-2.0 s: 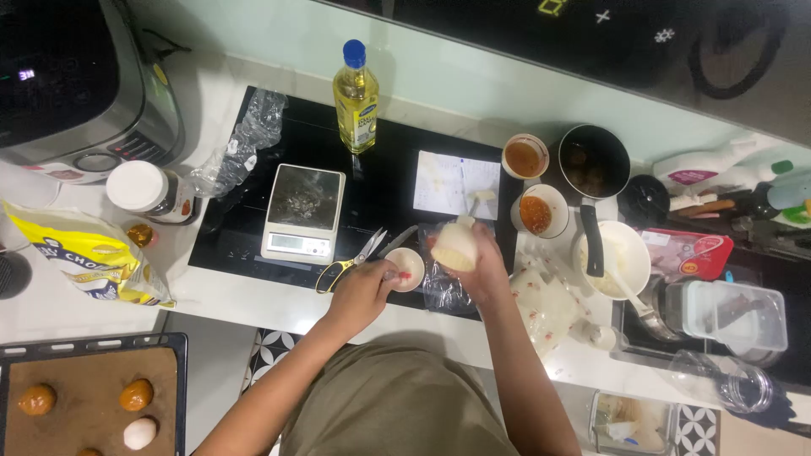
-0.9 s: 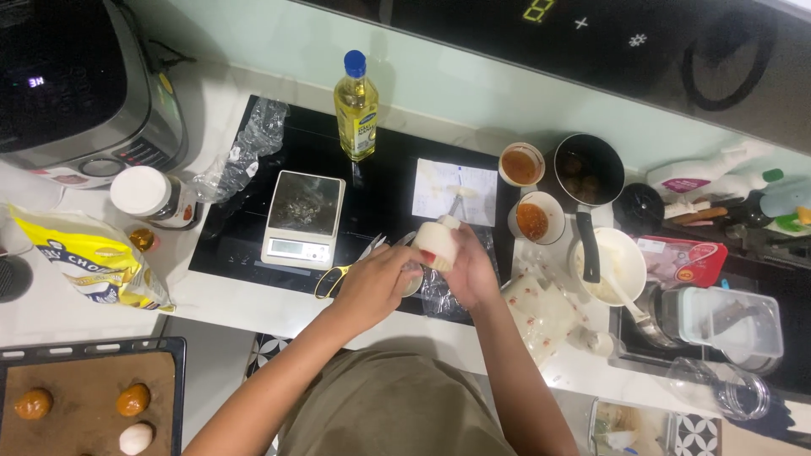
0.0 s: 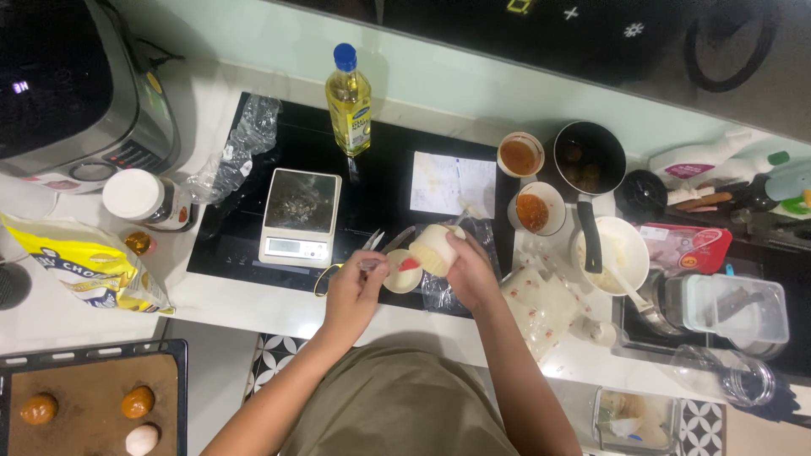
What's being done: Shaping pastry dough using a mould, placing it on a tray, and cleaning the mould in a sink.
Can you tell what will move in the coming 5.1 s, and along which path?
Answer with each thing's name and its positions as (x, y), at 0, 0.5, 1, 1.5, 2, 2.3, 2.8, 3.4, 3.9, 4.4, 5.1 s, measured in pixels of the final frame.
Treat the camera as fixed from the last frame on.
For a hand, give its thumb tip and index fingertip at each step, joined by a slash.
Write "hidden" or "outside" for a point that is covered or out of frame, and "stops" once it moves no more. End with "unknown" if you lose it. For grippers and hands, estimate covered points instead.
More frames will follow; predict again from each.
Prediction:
cream plastic mooncake mould with plunger: (435, 250) (425, 252) (428, 252) (441, 248) (445, 241) (450, 243) (447, 247) (455, 261) (449, 286) (513, 324) outside
small red silicone pastry brush: (405, 265) (414, 269) (421, 271) (437, 261) (448, 231) (471, 253) (441, 234) (393, 279) (406, 271) (419, 263) (419, 263)
left hand: (385, 266)/(385, 261) (411, 285)/(408, 276) (412, 278)/(412, 269) (418, 273)/(419, 263) (423, 266)/(428, 244) (443, 278)/(448, 258) (423, 289)/(441, 255) (370, 270)/(371, 276) (422, 282)/(404, 286) (462, 315)/(446, 311) (781, 409)/(790, 398)
right hand: (453, 235)/(441, 226) (442, 243)/(427, 225) (445, 232)/(425, 226) (463, 222)/(423, 229) (471, 225)/(436, 225) (453, 234)/(433, 235) (483, 227)/(438, 232) (490, 244)/(458, 237) (463, 279)/(451, 257) (509, 313)/(486, 291) outside

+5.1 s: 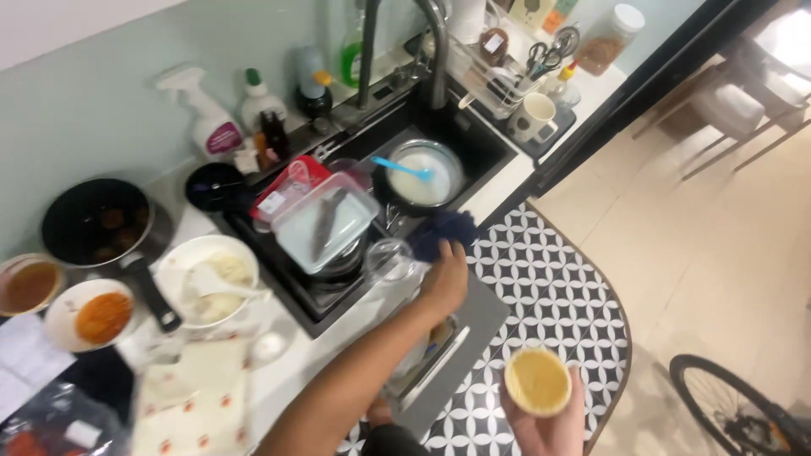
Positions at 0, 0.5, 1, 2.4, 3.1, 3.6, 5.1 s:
cream plastic mooncake mould with plunger: (537, 381) hidden hidden outside outside stops
left hand: (455, 267)/(453, 252) (468, 288)/(469, 236) outside outside unknown

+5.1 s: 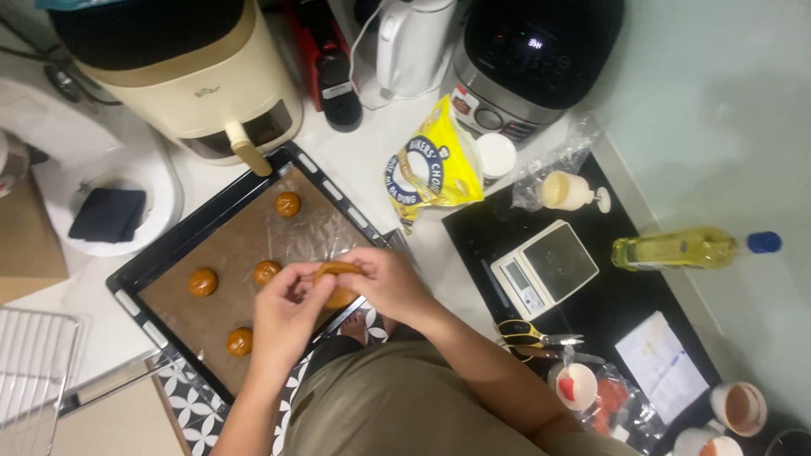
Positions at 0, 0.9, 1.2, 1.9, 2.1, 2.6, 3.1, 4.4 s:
brown pastry dough ball: (337, 281) (346, 285) (369, 260) (364, 243) (356, 255) (374, 278) (379, 312) (354, 333)
white filling ball: hidden hidden hidden (348, 284) (354, 276) (371, 297) (381, 341) (359, 337)
left hand: (329, 280)/(325, 270) (325, 271)/(328, 259) (324, 295)/(325, 261) (368, 300)/(328, 264) (364, 305)/(336, 263) (367, 323)/(343, 275) (364, 359)/(314, 308) (385, 373)/(378, 284)
right hand: (336, 281)/(328, 269) (349, 276)/(345, 268) (370, 258)/(365, 242) (372, 250)/(359, 240) (368, 276)/(353, 243) (376, 312)/(365, 258) (397, 354)/(372, 274) (366, 353)/(349, 305)

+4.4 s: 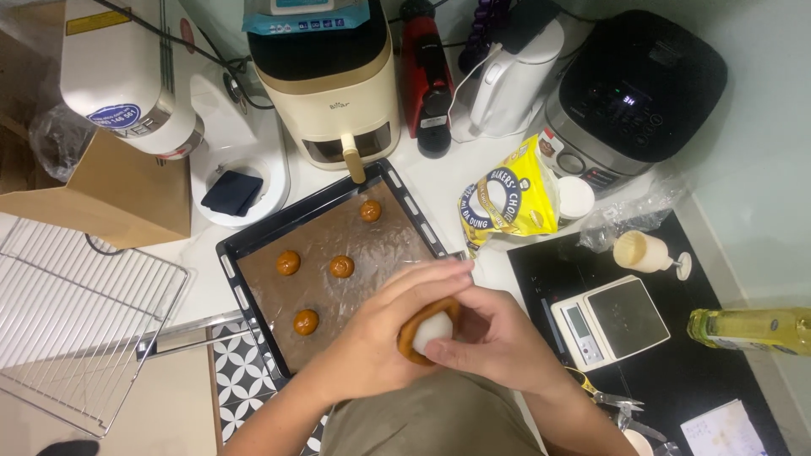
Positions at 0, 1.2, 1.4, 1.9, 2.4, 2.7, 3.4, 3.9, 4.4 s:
brown pastry dough ball: (428, 328) (429, 329) (425, 334) (429, 325) (424, 340) (433, 336) (439, 334) (430, 339) (464, 327)
left hand: (452, 369)/(463, 281) (450, 351)/(457, 280) (453, 352)/(464, 296) (452, 327)/(451, 271) (455, 340)/(467, 294) (454, 348)/(474, 284) (465, 334)/(469, 276) (480, 337)/(481, 292) (481, 332)/(480, 263)
right hand: (435, 349)/(422, 307) (431, 358)/(420, 306) (429, 350)/(419, 304) (427, 337)/(425, 276) (435, 343)/(428, 296) (435, 347)/(429, 297) (437, 337)/(431, 286) (489, 289)/(448, 265) (513, 276)/(443, 283)

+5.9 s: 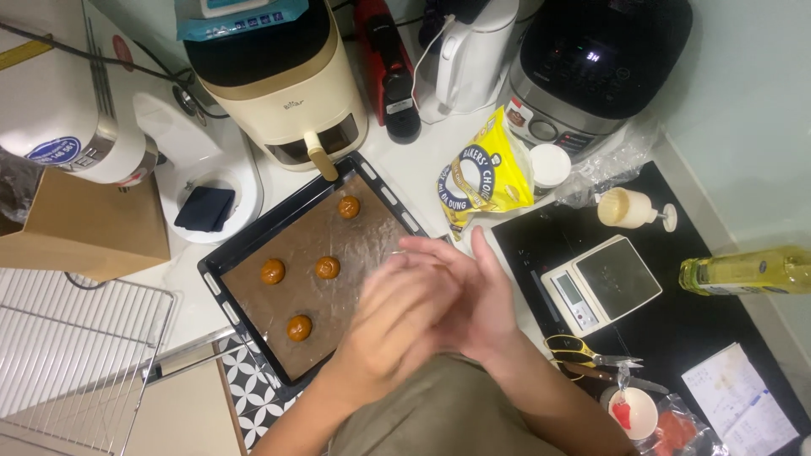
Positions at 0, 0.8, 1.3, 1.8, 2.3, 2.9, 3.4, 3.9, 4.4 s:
brown pastry dough ball: hidden hidden (475, 332) (464, 317) (465, 373) (590, 440) outside outside (700, 434)
left hand: (442, 332)/(431, 277) (538, 377)/(485, 255) (502, 374)/(474, 251) (428, 315)/(477, 221) (470, 442)/(507, 337) outside/(684, 418) outside outside/(742, 428) outside/(705, 373)
right hand: (484, 226)/(403, 243) (549, 251)/(446, 236) (568, 256)/(460, 223) (527, 268)/(438, 237) (548, 331)/(463, 267) outside/(612, 353) outside/(755, 400) outside/(806, 383) outside

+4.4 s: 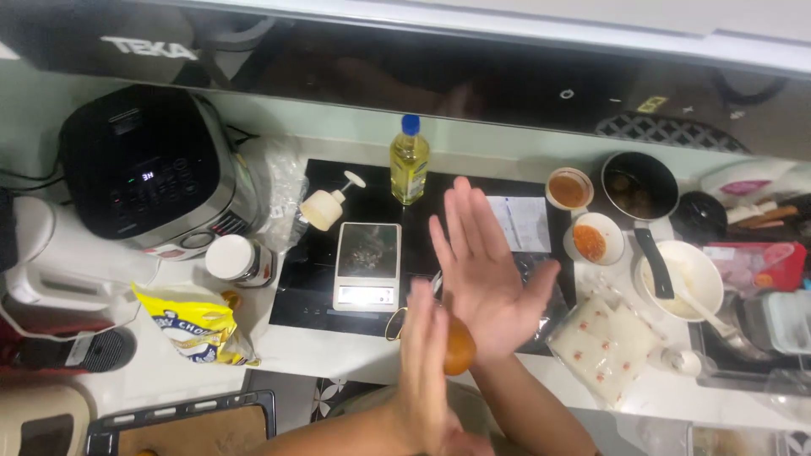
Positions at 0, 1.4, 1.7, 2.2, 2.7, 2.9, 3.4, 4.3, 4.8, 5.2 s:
brown pastry dough ball: (456, 345) (442, 320) (450, 316) (426, 329) (403, 332) (413, 337) (414, 332) (416, 321) (393, 319) (311, 348)
left hand: (471, 441)/(427, 295) (469, 344)/(414, 244) (471, 320)/(447, 238) (437, 371)/(412, 296) (429, 357)/(393, 283) (454, 357)/(392, 276) (503, 387)/(436, 285) (419, 344)/(358, 242) (397, 365)/(375, 288) (332, 359)/(308, 326)
right hand: (564, 268)/(470, 196) (558, 286)/(453, 224) (492, 248)/(399, 235) (471, 245)/(380, 248) (430, 259)/(356, 282) (441, 255)/(360, 258) (497, 256)/(416, 223) (501, 250)/(411, 219) (421, 252)/(348, 265) (341, 252)/(344, 226)

